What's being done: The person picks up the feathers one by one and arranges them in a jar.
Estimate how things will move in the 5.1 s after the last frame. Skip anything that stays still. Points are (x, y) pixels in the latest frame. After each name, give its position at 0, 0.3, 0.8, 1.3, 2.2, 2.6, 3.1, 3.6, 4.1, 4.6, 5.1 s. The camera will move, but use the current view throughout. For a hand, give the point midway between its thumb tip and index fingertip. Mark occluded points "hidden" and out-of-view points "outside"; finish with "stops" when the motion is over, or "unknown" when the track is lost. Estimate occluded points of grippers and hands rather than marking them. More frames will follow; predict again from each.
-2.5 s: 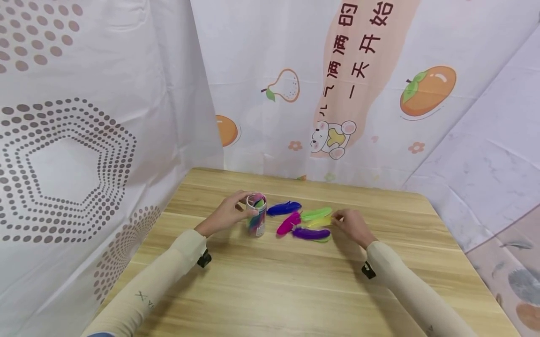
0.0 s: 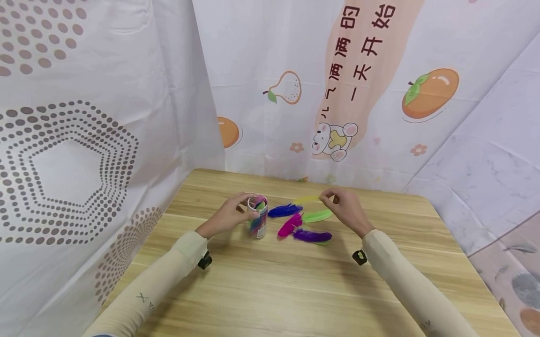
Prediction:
yellow feather: (308, 199) (305, 195) (300, 191) (294, 189) (279, 190) (272, 193) (262, 199) (259, 205) (259, 207) (257, 205) (255, 203)
right hand: (319, 199) (317, 196) (313, 192) (306, 190) (291, 190) (282, 191) (270, 196) (261, 199) (255, 201) stops

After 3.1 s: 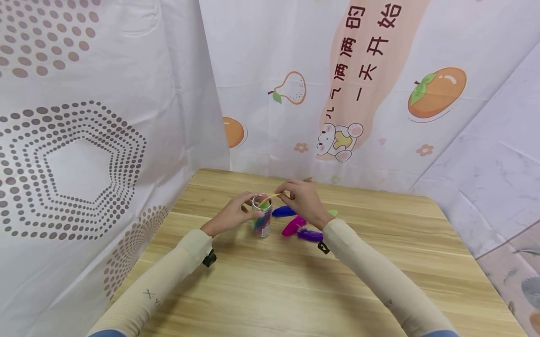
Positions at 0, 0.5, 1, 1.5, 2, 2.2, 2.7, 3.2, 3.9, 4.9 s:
light green feather: (332, 213) (332, 213) (332, 213) (332, 213) (332, 213) (332, 213) (332, 213) (332, 213) (332, 213) (321, 220)
right hand: (275, 196) (266, 199) (260, 201) (256, 202) (259, 198) (266, 195) (290, 200) (310, 203) (326, 209) (329, 219)

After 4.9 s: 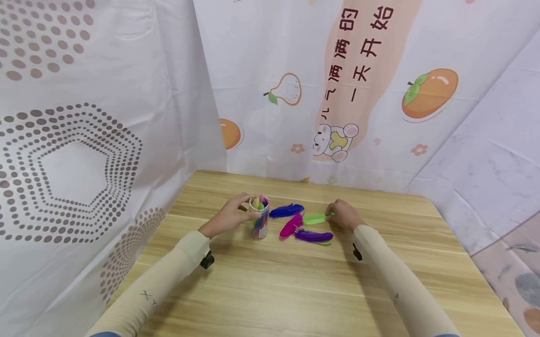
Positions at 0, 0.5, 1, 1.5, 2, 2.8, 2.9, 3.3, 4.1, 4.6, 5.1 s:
light green feather: (316, 219) (315, 214) (318, 215) (319, 212) (319, 203) (314, 199) (314, 199) (310, 196) (298, 192) (290, 188) (283, 187)
right hand: (326, 219) (329, 220) (332, 218) (336, 211) (336, 204) (331, 200) (330, 200) (327, 196) (317, 190) (310, 186) (301, 184)

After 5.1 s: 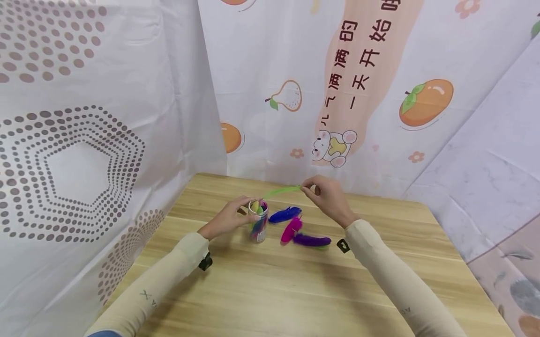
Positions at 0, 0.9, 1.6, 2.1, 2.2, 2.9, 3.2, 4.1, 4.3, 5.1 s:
light green feather: (283, 191) (268, 200) (261, 211) stops
right hand: (300, 189) (280, 195) (260, 207) (254, 211) (253, 212) (273, 206) (287, 212) (315, 232) (318, 234) (323, 243)

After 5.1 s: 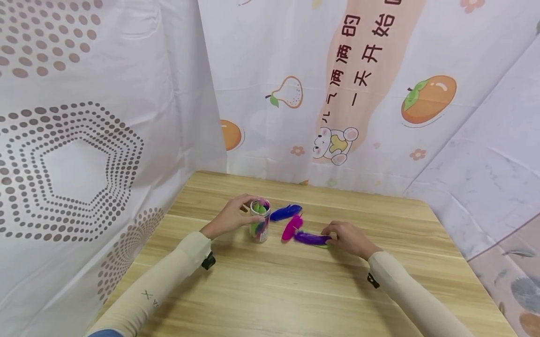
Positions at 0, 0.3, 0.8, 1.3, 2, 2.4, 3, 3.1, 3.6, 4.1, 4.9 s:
purple feather: (312, 239) (312, 239) (315, 241) (314, 239) (317, 234) (317, 227) (317, 223) (317, 222) (317, 218) (317, 216) (314, 210)
right hand: (324, 241) (325, 243) (327, 244) (327, 239) (330, 231) (329, 227) (330, 222) (330, 221) (329, 218) (329, 215) (325, 210)

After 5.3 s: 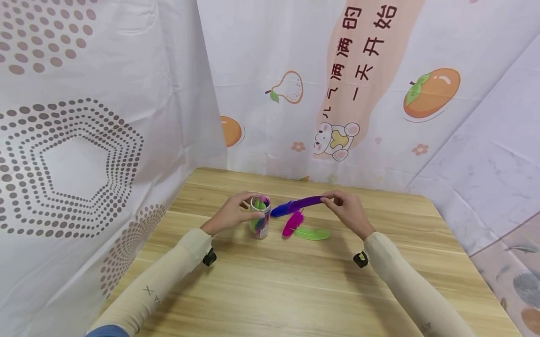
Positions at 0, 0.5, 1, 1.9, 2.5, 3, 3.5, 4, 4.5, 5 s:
purple feather: (306, 201) (304, 196) (298, 192) (282, 186) (274, 189) (267, 192) (259, 199) (261, 207) (257, 202) (257, 202)
right hand: (321, 200) (318, 195) (314, 191) (298, 184) (286, 188) (275, 189) (261, 199) (253, 206) (260, 199) (286, 204)

